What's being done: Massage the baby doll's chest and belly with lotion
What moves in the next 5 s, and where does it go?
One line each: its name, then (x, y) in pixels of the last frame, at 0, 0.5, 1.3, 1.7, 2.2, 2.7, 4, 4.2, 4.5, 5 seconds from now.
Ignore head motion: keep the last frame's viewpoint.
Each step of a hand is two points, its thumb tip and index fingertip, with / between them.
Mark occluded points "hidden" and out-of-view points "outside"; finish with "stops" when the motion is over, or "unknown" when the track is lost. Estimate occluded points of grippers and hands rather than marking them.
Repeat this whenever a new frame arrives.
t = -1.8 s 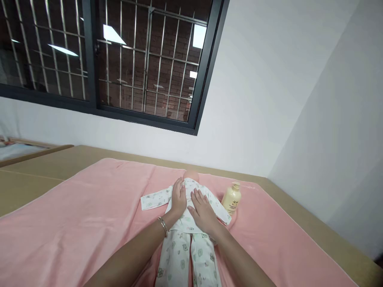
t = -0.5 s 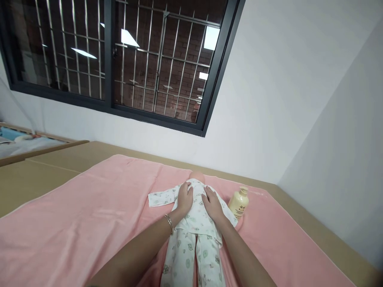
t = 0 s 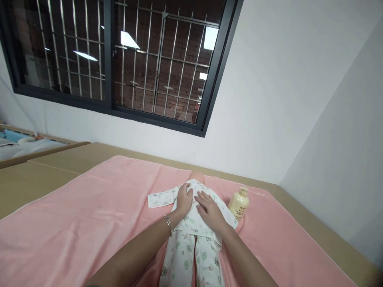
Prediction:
left hand: (190, 188)/(191, 184) (189, 188)/(190, 183) (193, 189)/(197, 185) (193, 189)/(193, 185) (194, 189)/(194, 185) (194, 189)/(193, 187) (193, 190)/(193, 190) (193, 190)/(192, 184) (194, 191)/(199, 189) (193, 190)/(192, 186)
right hand: (198, 205)/(194, 194) (196, 196)/(192, 189) (198, 190)/(199, 184) (199, 190)/(200, 186) (199, 191)/(200, 187) (199, 191)/(200, 191) (200, 191)/(201, 188) (200, 191)/(201, 184) (200, 193)/(196, 187) (201, 191)/(201, 185)

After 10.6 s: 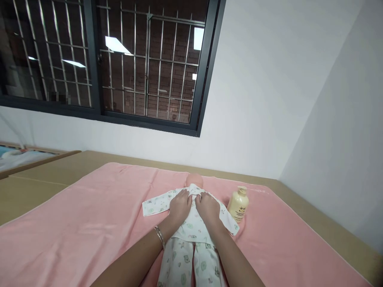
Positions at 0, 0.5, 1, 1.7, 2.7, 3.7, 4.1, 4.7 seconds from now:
left hand: (190, 195)/(190, 192) (191, 196)/(190, 189) (190, 196)/(191, 196) (191, 195)/(188, 187) (187, 193)/(187, 185) (191, 187)/(193, 186) (205, 178)/(214, 180) (220, 191)/(230, 202)
right hand: (200, 195)/(200, 196) (199, 195)/(201, 192) (200, 195)/(200, 199) (197, 194)/(200, 187) (192, 198)/(194, 187) (216, 185)/(218, 174) (245, 189)/(241, 179) (240, 192)/(241, 185)

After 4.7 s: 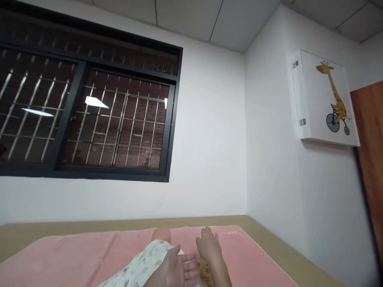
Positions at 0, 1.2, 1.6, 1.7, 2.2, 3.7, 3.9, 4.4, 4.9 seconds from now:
baby doll in white patterned pajamas: (145, 269) (145, 269) (145, 269) (145, 269) (145, 269) outside outside outside outside
left hand: (183, 239)/(194, 251) (100, 233)/(135, 225) (125, 254)/(142, 235) (146, 254)/(162, 239) (136, 240)/(151, 227) (147, 251)/(147, 238) (147, 254)/(149, 241) (149, 253)/(152, 243) (155, 254)/(156, 241)
right hand: (201, 235)/(203, 226) outside/(108, 273) outside/(106, 267) (136, 273)/(140, 232) outside/(109, 263) (158, 257)/(154, 248) (158, 255)/(158, 243) (160, 253)/(163, 241) (162, 253)/(162, 242)

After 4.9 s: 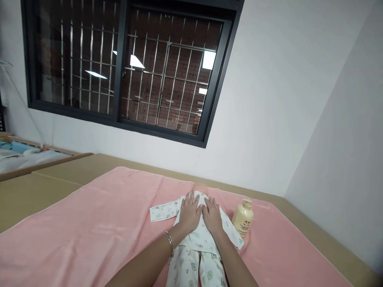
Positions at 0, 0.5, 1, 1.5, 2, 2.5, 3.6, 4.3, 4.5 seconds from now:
right hand: (205, 205)/(204, 197) (205, 204)/(203, 203) (204, 202)/(204, 197) (207, 205)/(205, 206) (206, 205)/(203, 208) (206, 206)/(204, 197) (206, 206)/(204, 200) (207, 205)/(204, 205) (206, 206)/(203, 198)

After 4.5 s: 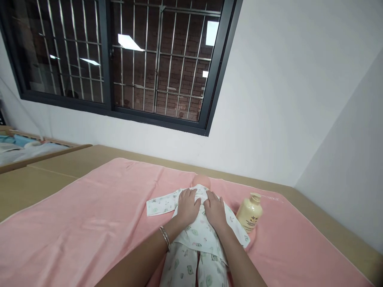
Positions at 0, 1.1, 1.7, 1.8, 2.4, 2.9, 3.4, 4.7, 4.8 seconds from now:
left hand: (198, 198)/(197, 190) (197, 198)/(196, 195) (197, 198)/(199, 193) (197, 199)/(197, 194) (197, 198)/(198, 198) (199, 198)/(202, 192) (197, 198)/(195, 190) stops
right hand: (208, 200)/(205, 192) (209, 200)/(207, 200) (209, 200)/(204, 194) (210, 200)/(206, 197) (209, 200)/(203, 195) (209, 199)/(203, 191) (209, 198)/(205, 191) (204, 199)/(202, 189) (201, 201)/(199, 192)

